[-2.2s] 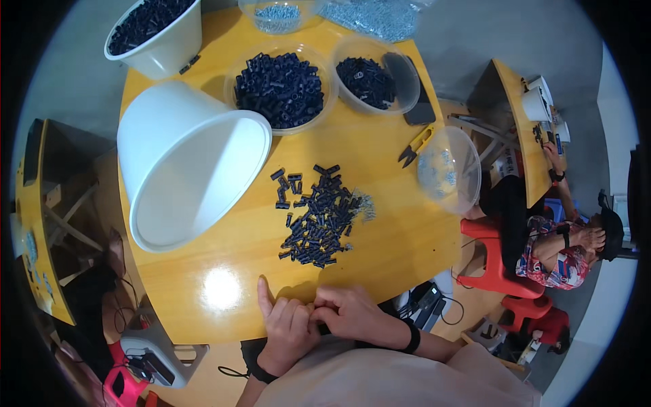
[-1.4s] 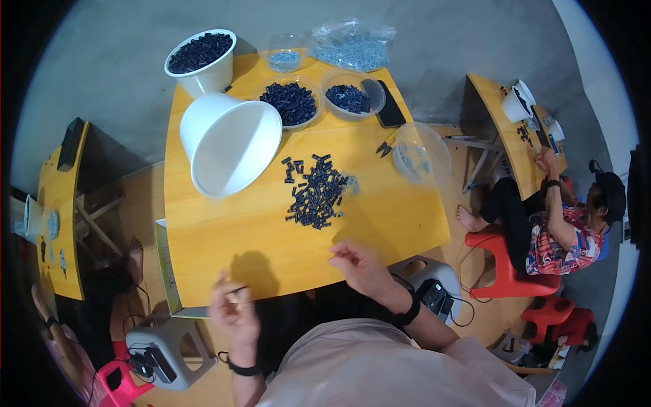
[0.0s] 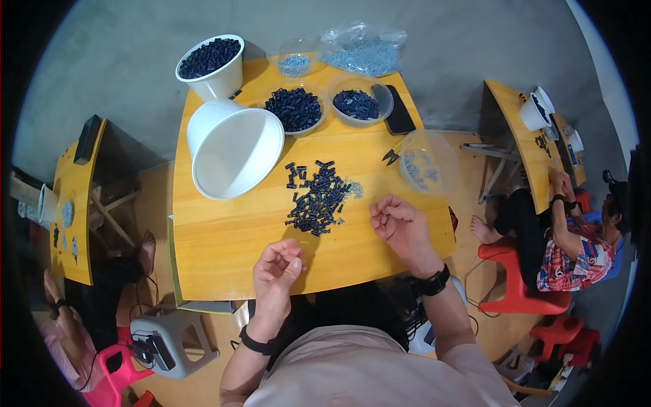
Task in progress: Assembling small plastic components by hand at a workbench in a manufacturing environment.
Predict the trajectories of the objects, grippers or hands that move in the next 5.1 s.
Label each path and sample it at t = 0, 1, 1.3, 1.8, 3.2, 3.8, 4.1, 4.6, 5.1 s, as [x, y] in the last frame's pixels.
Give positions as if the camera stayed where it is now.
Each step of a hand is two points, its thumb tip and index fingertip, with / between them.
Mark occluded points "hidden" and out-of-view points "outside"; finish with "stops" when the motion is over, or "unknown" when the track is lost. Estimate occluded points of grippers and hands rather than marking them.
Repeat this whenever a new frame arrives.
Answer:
black plastic cord lock housing: hidden hidden hidden hidden [313, 305] [301, 295] [301, 287] [306, 284] [311, 291]
left hand: [300, 258]/[295, 244] [303, 258]/[298, 244] [302, 259]/[299, 247] [303, 258]/[300, 245] [306, 310]/[310, 300] [298, 296]/[302, 295] [299, 287]/[302, 287] [303, 284]/[304, 283] [309, 292]/[310, 288]
right hand: [384, 210]/[383, 207] [319, 247]/[319, 244] [318, 218]/[322, 214] [302, 189]/[300, 187] [321, 305]/[313, 302] [333, 274]/[325, 268] [336, 272]/[324, 267] [331, 276]/[325, 269] [331, 284]/[329, 280]

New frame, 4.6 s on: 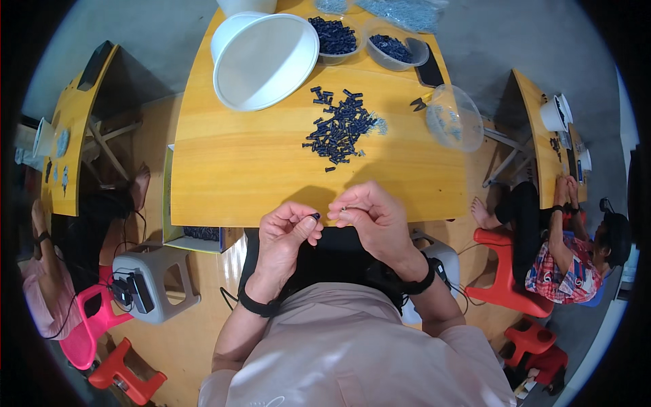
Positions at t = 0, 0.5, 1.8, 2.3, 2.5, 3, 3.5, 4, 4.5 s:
black plastic cord lock housing: [315, 217] [320, 225] [329, 236] [315, 217] [310, 210] [276, 193] [281, 207] [309, 251] [323, 275]
black plastic cord lock plunger: [330, 169] [330, 169] [330, 169] [330, 169] [330, 169] [332, 160] [309, 190] [316, 256] hidden
small metal spring: [343, 210] hidden [334, 235] hidden hidden hidden hidden hidden hidden
left hand: [312, 216]/[313, 215] [318, 225]/[319, 222] [324, 237]/[325, 236] [317, 232]/[319, 232] [308, 210]/[308, 210] [276, 192]/[275, 192] [278, 207]/[280, 204] [304, 252]/[305, 250] [321, 271]/[322, 271]
right hand: [345, 210]/[341, 200] [346, 217]/[345, 211] [345, 233]/[340, 225] [329, 238]/[322, 235] [339, 205]/[337, 194] [334, 183]/[329, 175] [318, 197]/[313, 187] [325, 253]/[323, 247] [346, 274]/[341, 277]

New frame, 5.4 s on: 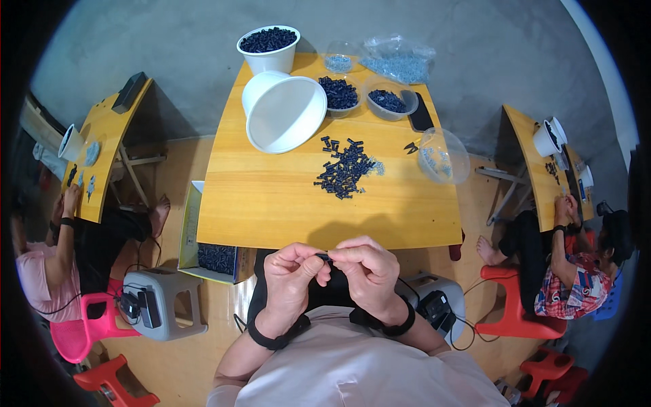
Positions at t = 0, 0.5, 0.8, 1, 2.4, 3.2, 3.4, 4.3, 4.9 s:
black plastic cord lock housing: [323, 257] [324, 239] [324, 233] hidden hidden [320, 264] [322, 282] [327, 293] hidden
left hand: [318, 258]/[321, 256] [332, 239]/[322, 237] [324, 232]/[321, 235] [325, 236]/[321, 241] [325, 246]/[318, 253] [314, 260]/[321, 264] [315, 276]/[323, 280] [326, 298]/[325, 299] [316, 296]/[316, 287]
right hand: [339, 256]/[335, 253] [334, 239]/[334, 236] [332, 235]/[333, 228] [328, 234]/[331, 229] [333, 245]/[337, 244] [317, 273]/[314, 250] [316, 292]/[313, 270] [327, 295]/[330, 285] [323, 284]/[308, 277]

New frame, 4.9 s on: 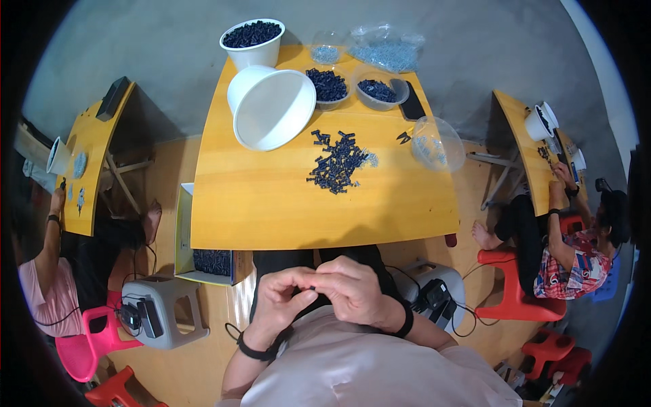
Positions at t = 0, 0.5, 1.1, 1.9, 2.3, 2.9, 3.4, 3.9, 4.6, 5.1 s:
left hand: [317, 295]/[317, 287] [205, 264]/[205, 262] [166, 232]/[185, 232] [338, 227]/[338, 222] [335, 229]/[336, 226] [332, 228]/[333, 228] [333, 220]/[333, 222] [333, 214]/[336, 218] [320, 215]/[323, 219] [290, 213]/[293, 210]
right hand: [324, 283]/[309, 278] [362, 232]/[361, 223] [362, 190]/[359, 183] [347, 226]/[349, 217] [348, 226]/[351, 220] [340, 233]/[343, 225] [342, 222]/[339, 216] [351, 205]/[351, 200] [329, 216]/[328, 211] [356, 149]/[351, 158]

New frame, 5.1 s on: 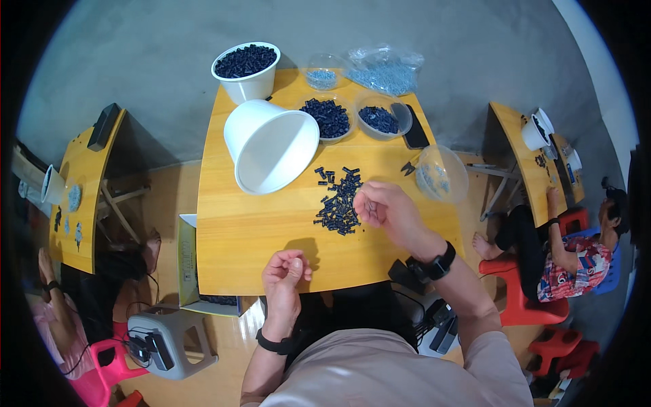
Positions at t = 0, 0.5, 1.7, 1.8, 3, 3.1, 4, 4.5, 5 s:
black plastic cord lock housing: [322, 183] hidden [206, 354] [237, 340] [352, 293] [350, 294] [351, 299] [349, 293] [313, 268]
left hand: [299, 258]/[302, 254] [295, 257]/[292, 252] [204, 376]/[204, 359] [234, 353]/[238, 338] [349, 296]/[352, 295] [348, 297]/[351, 296] [351, 303]/[349, 302] [348, 294]/[350, 295] [312, 268]/[315, 265]
right hand: [365, 192]/[361, 202] [326, 182]/[328, 184] [334, 294]/[324, 295] [339, 293]/[329, 293] [371, 288]/[368, 286] [367, 291]/[367, 290] [365, 295]/[366, 294] [359, 291]/[360, 290] [381, 229]/[384, 217]

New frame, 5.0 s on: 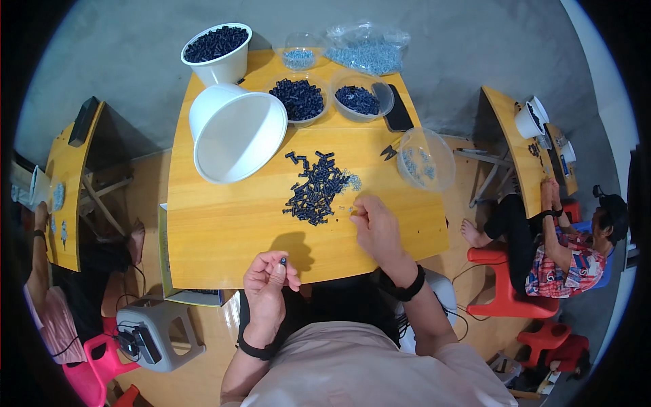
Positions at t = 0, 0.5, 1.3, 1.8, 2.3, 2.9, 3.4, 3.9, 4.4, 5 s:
black plastic cord lock housing: [283, 261] [264, 255] [279, 270] [290, 299] [299, 313] [310, 326] [312, 327] [298, 323] [288, 280] hidden
black plastic cord lock plunger: hidden hidden [307, 256] [298, 303] [308, 318] hidden hidden hidden hidden hidden
left hand: [280, 261]/[284, 258] [263, 256]/[266, 253] [275, 270]/[280, 266] [286, 301]/[291, 297] [295, 314]/[301, 312] [302, 318]/[307, 316] [306, 320]/[311, 323] [287, 318]/[294, 315] [296, 283]/[291, 281] [295, 265]/[294, 266]
right hand: [357, 218]/[360, 206] [345, 217]/[345, 212] [313, 257]/[312, 254] [307, 303]/[306, 301] [318, 314]/[315, 315] [323, 321]/[322, 326] [321, 323]/[321, 326] [304, 322]/[310, 323] [299, 285]/[304, 283] [299, 263]/[304, 264]

